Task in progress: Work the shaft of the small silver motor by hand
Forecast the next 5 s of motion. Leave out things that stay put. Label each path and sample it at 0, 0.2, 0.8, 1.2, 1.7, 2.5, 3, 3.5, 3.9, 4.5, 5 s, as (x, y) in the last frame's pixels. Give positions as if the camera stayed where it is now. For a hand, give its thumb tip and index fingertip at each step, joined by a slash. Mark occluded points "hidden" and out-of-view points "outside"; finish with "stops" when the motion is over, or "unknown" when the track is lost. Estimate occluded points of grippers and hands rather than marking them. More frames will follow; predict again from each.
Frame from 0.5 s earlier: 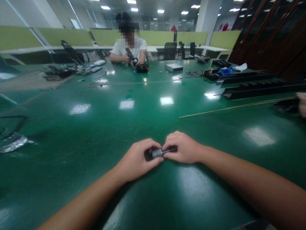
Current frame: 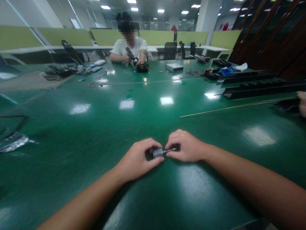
small silver motor with shaft: (159, 153) (159, 153) (159, 153) (159, 152) (156, 150) (154, 150) (155, 149) stops
left hand: (162, 158)/(163, 152) (162, 159)/(163, 152) (162, 159)/(163, 152) (161, 159)/(162, 151) (158, 155)/(159, 150) (154, 156)/(156, 150) (156, 154)/(157, 148) stops
right hand: (168, 155)/(167, 153) (170, 155)/(169, 152) (181, 149)/(180, 148) (174, 154)/(174, 152) (163, 157)/(161, 151) (161, 159)/(159, 148) (164, 154)/(160, 147) (163, 153)/(159, 146) (164, 150)/(161, 147) (164, 151)/(164, 147) (172, 149)/(171, 146)

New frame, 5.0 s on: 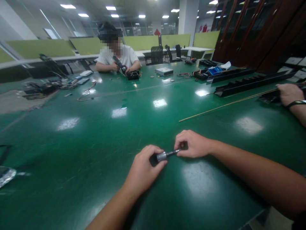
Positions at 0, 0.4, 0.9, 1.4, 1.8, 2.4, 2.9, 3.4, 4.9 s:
right hand: (179, 155)/(178, 153) (183, 154)/(182, 153) (171, 159)/(169, 156) (171, 158)/(168, 156) (172, 159)/(169, 156) (175, 158)/(174, 155) (183, 154)/(181, 152) (183, 155)/(180, 153) (172, 160)/(169, 157)

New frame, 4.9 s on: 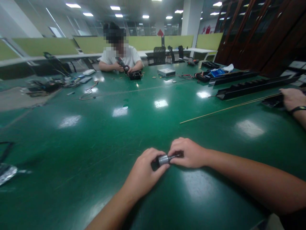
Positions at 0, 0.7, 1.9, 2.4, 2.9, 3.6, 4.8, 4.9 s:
right hand: (172, 163)/(169, 159) (174, 158)/(173, 156) (177, 157)/(176, 155) (170, 161)/(169, 157) (171, 162)/(169, 158) (173, 160)/(173, 158) (186, 152)/(184, 151) (185, 152)/(183, 152)

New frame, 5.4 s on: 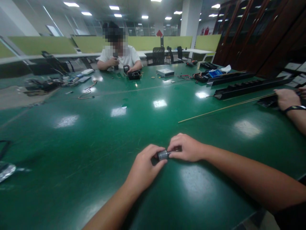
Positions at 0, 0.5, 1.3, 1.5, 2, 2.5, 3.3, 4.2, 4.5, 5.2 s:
small silver motor with shaft: (163, 155) (162, 154) (159, 153) (159, 152) (158, 151) (158, 151) (162, 153) stops
left hand: (164, 161)/(165, 153) (164, 158)/(165, 152) (161, 156)/(163, 151) (161, 155)/(162, 150) (159, 155)/(161, 149) (160, 155)/(161, 150) (165, 154)/(165, 151) (163, 158)/(164, 152) stops
right hand: (171, 156)/(170, 154) (169, 157)/(167, 154) (170, 154)/(168, 152) (171, 153)/(169, 151) (176, 149)/(173, 148) (177, 149)/(176, 148) (167, 157)/(166, 154) (172, 155)/(169, 152) (175, 153)/(174, 151) (181, 150)/(179, 148)

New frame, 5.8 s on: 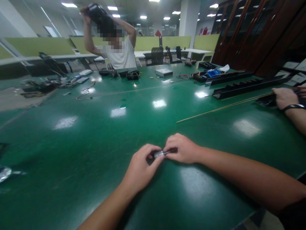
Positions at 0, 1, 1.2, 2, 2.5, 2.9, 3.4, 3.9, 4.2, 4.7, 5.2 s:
right hand: (165, 157)/(165, 155) (167, 158)/(166, 155) (169, 157)/(167, 154) (181, 151)/(179, 150) (166, 158)/(166, 155) (164, 158)/(163, 155) (167, 156)/(165, 154) (171, 155)/(170, 152) (173, 154)/(172, 152) (175, 153)/(174, 151) (177, 152)/(175, 150)

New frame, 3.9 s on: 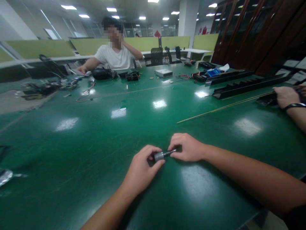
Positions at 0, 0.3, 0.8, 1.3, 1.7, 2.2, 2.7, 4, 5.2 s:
right hand: (172, 156)/(171, 153) (174, 155)/(173, 153) (176, 154)/(175, 152) (178, 153)/(176, 151) (180, 152)/(177, 151) (167, 158)/(165, 156) (167, 158)/(164, 155) (170, 159)/(168, 157) (175, 156)/(175, 154)

